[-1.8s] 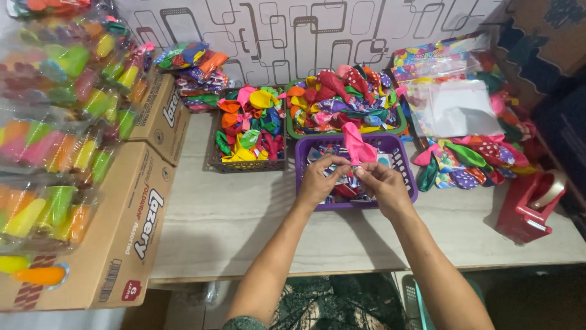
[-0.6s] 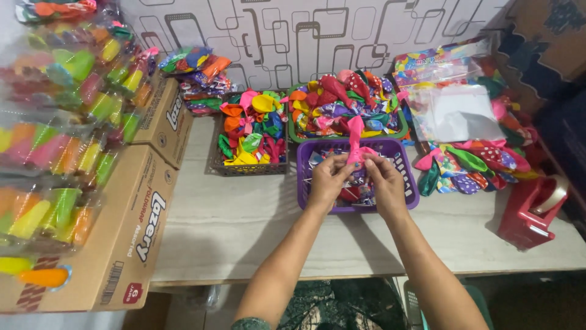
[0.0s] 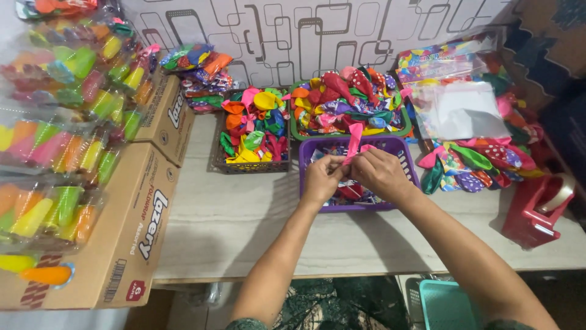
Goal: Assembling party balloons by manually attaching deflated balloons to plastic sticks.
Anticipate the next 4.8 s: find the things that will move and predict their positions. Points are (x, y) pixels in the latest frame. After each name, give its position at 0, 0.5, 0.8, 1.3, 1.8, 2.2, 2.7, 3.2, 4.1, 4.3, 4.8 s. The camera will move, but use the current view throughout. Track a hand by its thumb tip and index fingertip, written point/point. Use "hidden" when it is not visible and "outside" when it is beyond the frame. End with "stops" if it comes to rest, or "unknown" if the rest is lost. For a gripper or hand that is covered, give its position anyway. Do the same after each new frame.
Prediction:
pink balloon on a stick: (353, 142) (341, 134) (334, 152) (341, 144) (336, 79) (325, 98) stops
left hand: (348, 169)/(348, 159) (348, 163)/(344, 157) (326, 125)/(324, 120) (334, 142)/(331, 136) (332, 81)/(320, 72) (311, 100)/(305, 87) (267, 140)/(268, 135) (311, 167)/(319, 161) (332, 169)/(335, 158) (342, 164)/(338, 155) (341, 162)/(338, 156)
right hand: (351, 161)/(356, 165) (353, 170)/(355, 157) (349, 177)/(351, 165) (364, 161)/(368, 153) (371, 82)/(379, 73) (373, 94)/(377, 85) (337, 143)/(333, 136) (334, 177)/(337, 166) (356, 153)/(356, 140) (363, 158)/(366, 139) (361, 160)/(365, 151)

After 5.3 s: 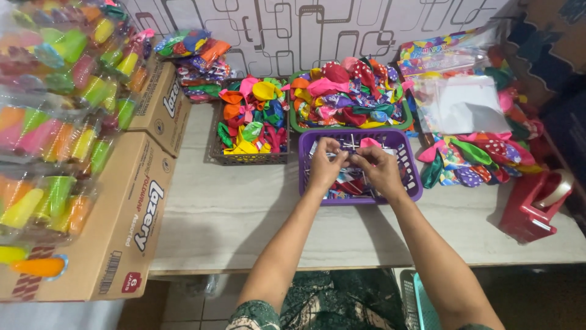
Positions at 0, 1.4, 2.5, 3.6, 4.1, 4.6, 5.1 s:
red balloon: (348, 187) (333, 146) (334, 133) (336, 124) (338, 132) (342, 141) (344, 143)
white stick with printed wrapper: (353, 149) (368, 145) (355, 150) (352, 156) stops
left hand: (346, 152)/(339, 145) (335, 160)/(335, 152) (331, 135)/(329, 124) (349, 149)/(335, 128) (349, 148)/(335, 124) (350, 150)/(336, 127) (352, 152)/(338, 128)
right hand: (352, 158)/(356, 150) (364, 149)/(366, 146) (354, 157)/(358, 152) (353, 161)/(357, 157) (352, 164)/(355, 156) stops

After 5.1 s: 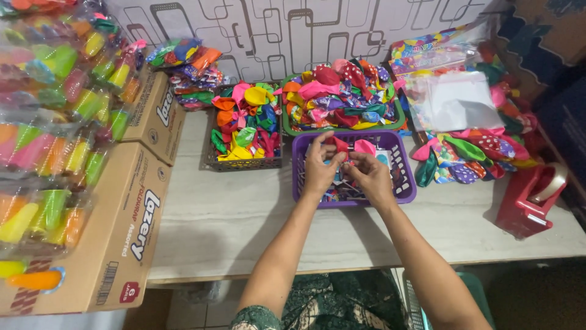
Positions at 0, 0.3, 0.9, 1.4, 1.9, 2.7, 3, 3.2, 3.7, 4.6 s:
red balloon: (338, 145) (341, 134) (339, 140) (340, 139) (341, 141) (336, 144) (340, 136) (351, 133) (346, 135) (349, 130)
left hand: (346, 153)/(331, 130) (341, 153)/(322, 126) (346, 154)/(329, 130) (332, 154)/(318, 138) (344, 158)/(343, 158) (342, 162)/(344, 164) (345, 167)/(341, 157) (346, 163)/(341, 153) (340, 161)/(337, 157) (337, 155)/(337, 150)
right hand: (344, 167)/(349, 155) (347, 165)/(350, 153) (342, 166)/(347, 150) (350, 162)/(352, 152) (347, 165)/(350, 157) (350, 160)/(353, 149) (347, 162)/(348, 152) (349, 158)/(349, 153) (354, 156)/(356, 149) (348, 160)/(351, 154)

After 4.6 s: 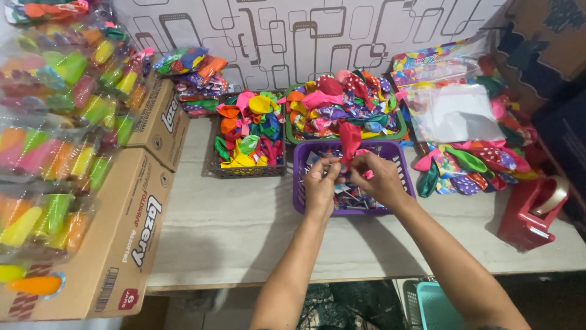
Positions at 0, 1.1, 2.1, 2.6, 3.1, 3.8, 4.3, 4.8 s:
red balloon: (350, 140) (340, 149) (346, 146) (348, 139) (346, 139) (336, 143) (337, 130) (334, 86)
white stick with printed wrapper: (343, 171) (348, 177) (348, 172) (348, 169) (343, 169) (341, 169) (358, 143) hidden
left hand: (338, 164)/(338, 159) (347, 170)/(346, 168) (347, 169)/(345, 169) (344, 161)/(343, 158) (339, 164)/(338, 160) (335, 139)/(330, 132) (331, 126)/(323, 120) (326, 84)/(318, 78)
right hand: (349, 169)/(352, 163) (352, 175)/(348, 168) (353, 169)/(352, 165) (353, 163)/(354, 157) (346, 165)/(347, 160) (341, 164)/(345, 157) (359, 145)/(360, 132) (363, 77)/(372, 69)

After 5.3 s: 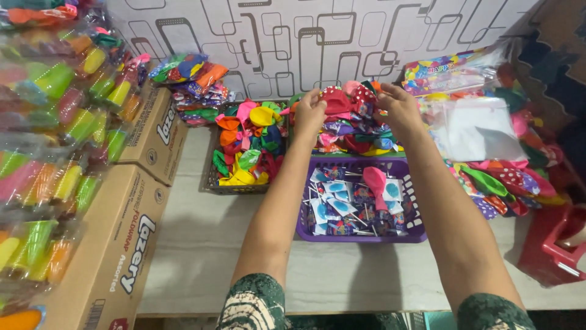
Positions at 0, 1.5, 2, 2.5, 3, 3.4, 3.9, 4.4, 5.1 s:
white stick with printed wrapper: hidden hidden (354, 188) (338, 176) (340, 180) (341, 180) (332, 173) (304, 173) (316, 166)
light green balloon: (249, 159) (249, 159) (249, 159) (249, 159) (249, 159) (249, 159) (249, 159) (245, 161) (280, 162)
left hand: (325, 103)/(317, 90) (330, 191)/(336, 181) (341, 202)/(348, 180) (334, 186)/(335, 181) (335, 185)/(331, 181) (335, 187)/(338, 181) (270, 159)/(271, 152) (235, 159)/(236, 152) (270, 151)/(268, 146)
right hand: (378, 95)/(384, 85) (349, 198)/(348, 182) (361, 177)/(358, 173) (347, 185)/(350, 175) (341, 189)/(343, 184) (339, 192)/(341, 179) (331, 183)/(331, 178) (305, 182)/(304, 176) (316, 175)/(315, 169)

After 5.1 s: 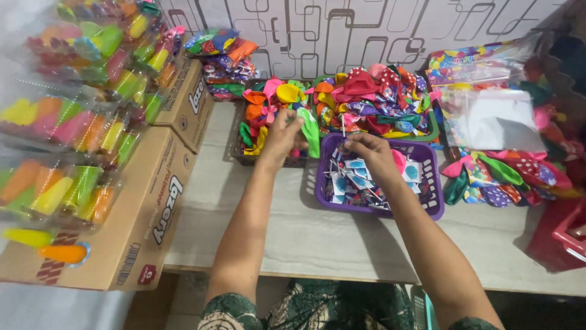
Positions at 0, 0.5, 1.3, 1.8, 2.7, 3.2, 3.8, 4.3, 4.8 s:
white stick with printed wrapper: (344, 136) (368, 139) (363, 162) (364, 165) (365, 168) (369, 172) (372, 172) (375, 176) (371, 169)
light green balloon: (309, 130) (361, 164) (345, 135) (354, 146) (355, 148) (359, 152) (368, 149) (379, 146) (373, 138)
left hand: (301, 119)/(299, 116) (368, 175)/(364, 163) (355, 141)/(347, 133) (365, 156)/(359, 141) (367, 161)/(360, 145) (370, 167)/(363, 152) (373, 169)/(370, 166) (372, 175)/(369, 176) (369, 168)/(365, 161)
right hand: (344, 144)/(343, 139) (374, 148)/(371, 148) (368, 173)/(368, 167) (366, 172)/(366, 163) (361, 175)/(364, 166) (365, 177)/(374, 164) (377, 170)/(379, 167) (383, 168)/(383, 166) (383, 161)/(382, 156)

